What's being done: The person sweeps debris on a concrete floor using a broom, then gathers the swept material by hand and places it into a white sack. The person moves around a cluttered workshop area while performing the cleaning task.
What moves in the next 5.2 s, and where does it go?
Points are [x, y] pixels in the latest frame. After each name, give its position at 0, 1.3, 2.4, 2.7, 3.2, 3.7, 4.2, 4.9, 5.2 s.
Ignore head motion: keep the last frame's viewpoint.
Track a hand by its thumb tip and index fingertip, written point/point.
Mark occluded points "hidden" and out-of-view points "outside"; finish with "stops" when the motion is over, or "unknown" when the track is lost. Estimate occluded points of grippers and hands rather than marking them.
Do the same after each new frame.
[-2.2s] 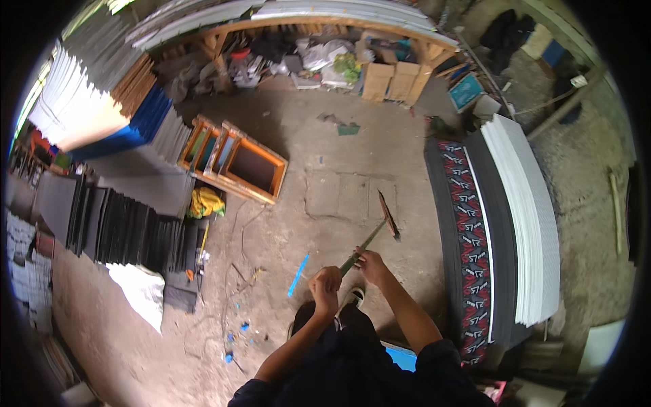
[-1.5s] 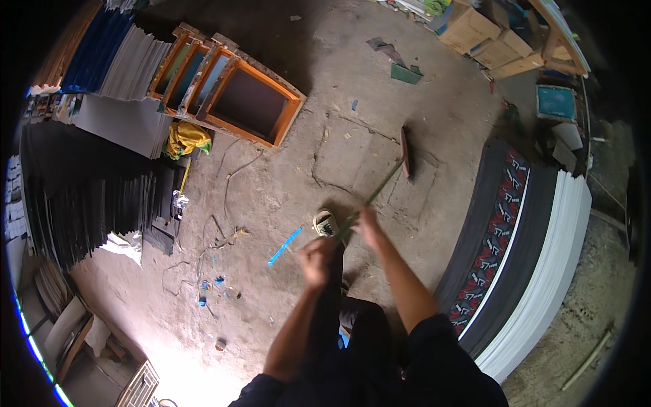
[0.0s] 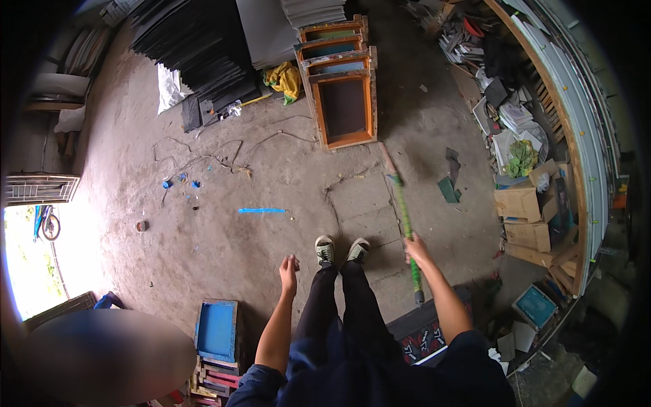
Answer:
green-handled broom: [401, 203] [487, 207] [476, 228] [431, 211] [476, 181] [416, 219] [479, 212] [370, 223] [412, 216]
grey-brown sheet scrap: [453, 163] [453, 163] [446, 170] [430, 153] [430, 153] [361, 201] [289, 219] stops
left hand: [292, 256]/[296, 263] [374, 275]/[374, 277] [385, 268]/[384, 271] [387, 266]/[387, 268] [362, 284]/[363, 285] [367, 281]/[367, 283] [358, 282]/[358, 283] [345, 295]/[346, 295] [337, 311]/[338, 310]
right hand: [406, 239]/[408, 233] [484, 228]/[484, 229] [470, 255]/[469, 257] [442, 247]/[440, 244] [479, 205]/[481, 204] [446, 250]/[445, 247] [479, 239]/[480, 241] [396, 250]/[393, 246] [422, 235]/[423, 237]

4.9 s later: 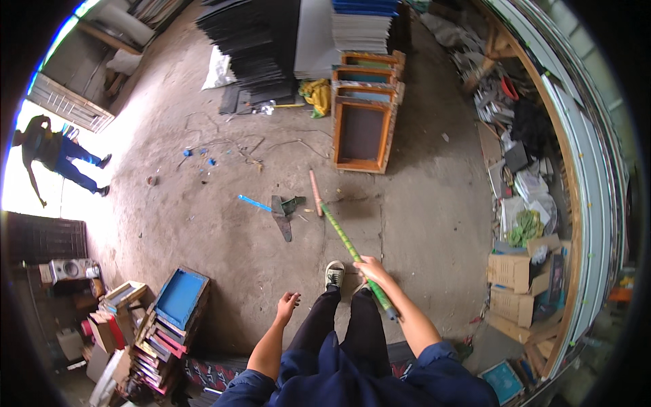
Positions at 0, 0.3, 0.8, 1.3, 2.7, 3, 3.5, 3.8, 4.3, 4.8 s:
green-handled broom: [339, 232] [381, 238] [295, 220] [259, 217] [277, 244] [282, 239] [267, 189] [302, 219] [250, 195] [295, 150]
grey-brown sheet scrap: [282, 217] [282, 217] [282, 217] [272, 220] [255, 160] stops
green sheet scrap: [293, 203] [293, 203] [293, 203] [267, 201] hidden hidden hidden hidden hidden [250, 156]
left hand: [297, 294]/[299, 296] [284, 306]/[287, 307] [264, 326]/[267, 326] [217, 292]/[221, 294] [234, 308]/[237, 309] [233, 311]/[237, 313] [233, 311]/[237, 313] [221, 296]/[225, 297] [208, 288]/[212, 289] [197, 256]/[201, 259]
right hand: [355, 265]/[355, 261] [386, 259]/[387, 262] [304, 239]/[306, 240] [295, 253]/[300, 239] [320, 275]/[315, 259] [326, 271]/[322, 256] [289, 221]/[292, 215] [313, 247]/[318, 250] [266, 225]/[271, 216] [298, 176]/[300, 179]

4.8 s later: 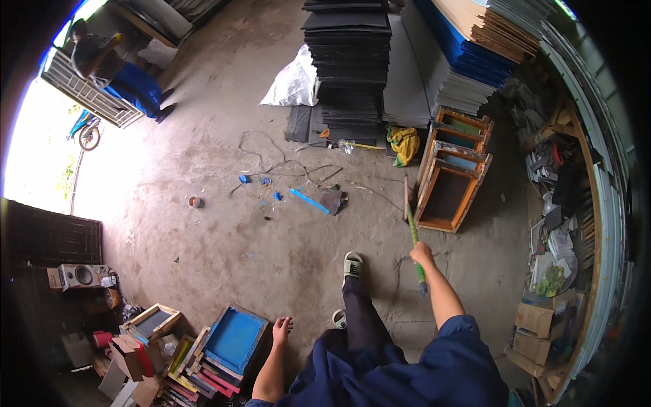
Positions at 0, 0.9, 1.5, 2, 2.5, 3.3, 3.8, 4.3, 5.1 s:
green-handled broom: [412, 224] [398, 191] [392, 209] [402, 227] [395, 224] [404, 211] [378, 243] [394, 244] [462, 327]
long thin cord: [366, 188] [366, 188] [366, 188] [366, 188] [366, 217] [354, 200] [314, 189] [352, 216] [352, 216]
left hand: [287, 319]/[289, 320] [257, 254]/[259, 257] [260, 224]/[261, 227] [356, 217]/[355, 216] [369, 217]/[369, 212] [339, 194]/[335, 191] [310, 205]/[309, 197] [307, 238]/[306, 233] [396, 267]/[397, 262]
right hand: [414, 253]/[415, 255] [396, 216]/[399, 214] [386, 266]/[399, 255] [390, 278]/[396, 278] [386, 269]/[388, 270] [399, 250]/[404, 250] [384, 273]/[390, 269] [382, 297]/[393, 287] [434, 356]/[434, 357]

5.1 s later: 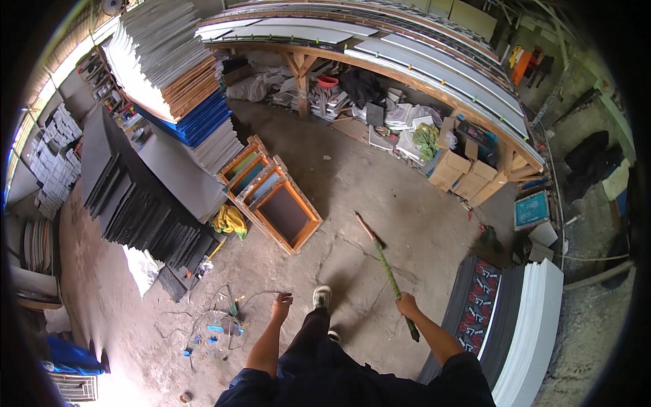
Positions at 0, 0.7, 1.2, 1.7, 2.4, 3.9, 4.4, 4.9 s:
green-handled broom: [384, 263] [351, 163] [350, 140] [344, 137] [356, 148] [364, 231] [375, 245] [347, 261]
small white paper scrap: [327, 158] [327, 158] [327, 158] [327, 158] hidden [331, 266] [331, 278] [331, 278]
left hand: [292, 298]/[290, 295] [309, 233]/[307, 233] [359, 237]/[356, 240] [358, 214]/[355, 215] [365, 235]/[361, 238] [431, 264]/[429, 266] [431, 269]/[428, 272] [432, 274]/[430, 277]
right hand: [397, 299]/[400, 298] [374, 182]/[373, 177] [368, 147]/[368, 148] [370, 137]/[369, 138] [383, 146]/[380, 146] [379, 213]/[373, 216] [381, 214]/[375, 218] [347, 233]/[343, 235]

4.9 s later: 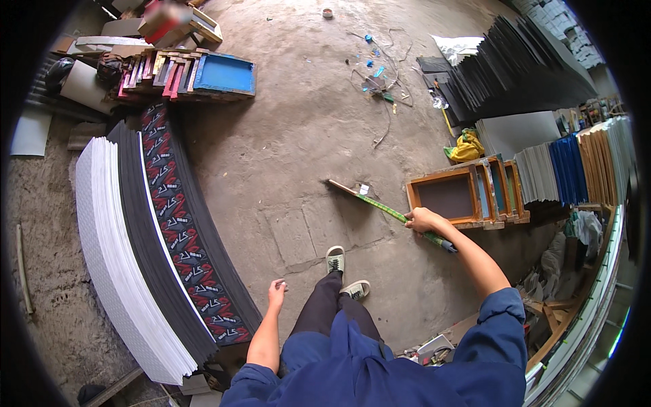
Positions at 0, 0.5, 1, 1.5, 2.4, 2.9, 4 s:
green-handled broom: [378, 205] [390, 184] [420, 176] [396, 222] [336, 359] [312, 365] [257, 402]
small white paper scrap: [364, 189] [364, 189] [388, 144] stops
left hand: [284, 283]/[284, 280] [298, 272]/[297, 269] [334, 298]/[331, 295] [353, 311]/[351, 309] [375, 365]/[373, 364] [376, 374]/[375, 372] [364, 381]/[364, 379]
right hand: [407, 225]/[407, 221] [426, 214]/[422, 206] [439, 209]/[436, 200] [428, 230]/[424, 226] [360, 349]/[354, 343] [331, 358]/[326, 352] [259, 394]/[260, 393]

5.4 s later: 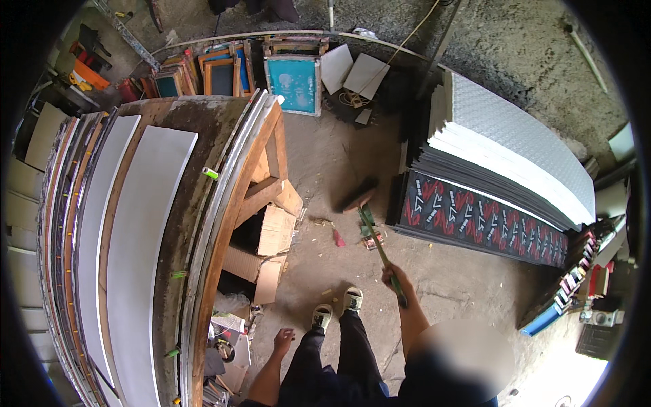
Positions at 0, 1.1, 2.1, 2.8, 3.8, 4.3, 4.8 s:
green-handled broom: [373, 236] [331, 270] [367, 356] [423, 383] [431, 377] [389, 334] [440, 362]
crumpled green rag: [366, 219] [417, 300] [417, 300] [446, 348] [454, 335] stops
red printed wrapper: [372, 241] hidden hidden hidden hidden [440, 327] [440, 327]
left hand: [293, 332]/[292, 330] [288, 331]/[289, 329] [306, 370]/[305, 367] [292, 370]/[292, 367] [289, 371]/[288, 368] [302, 365]/[302, 362] [322, 361]/[322, 358]
right hand: [389, 260]/[389, 267] [341, 291]/[339, 292] [382, 391]/[381, 380] [420, 404]/[420, 401] [414, 400]/[421, 393] [395, 366]/[397, 357] [433, 387]/[433, 380]

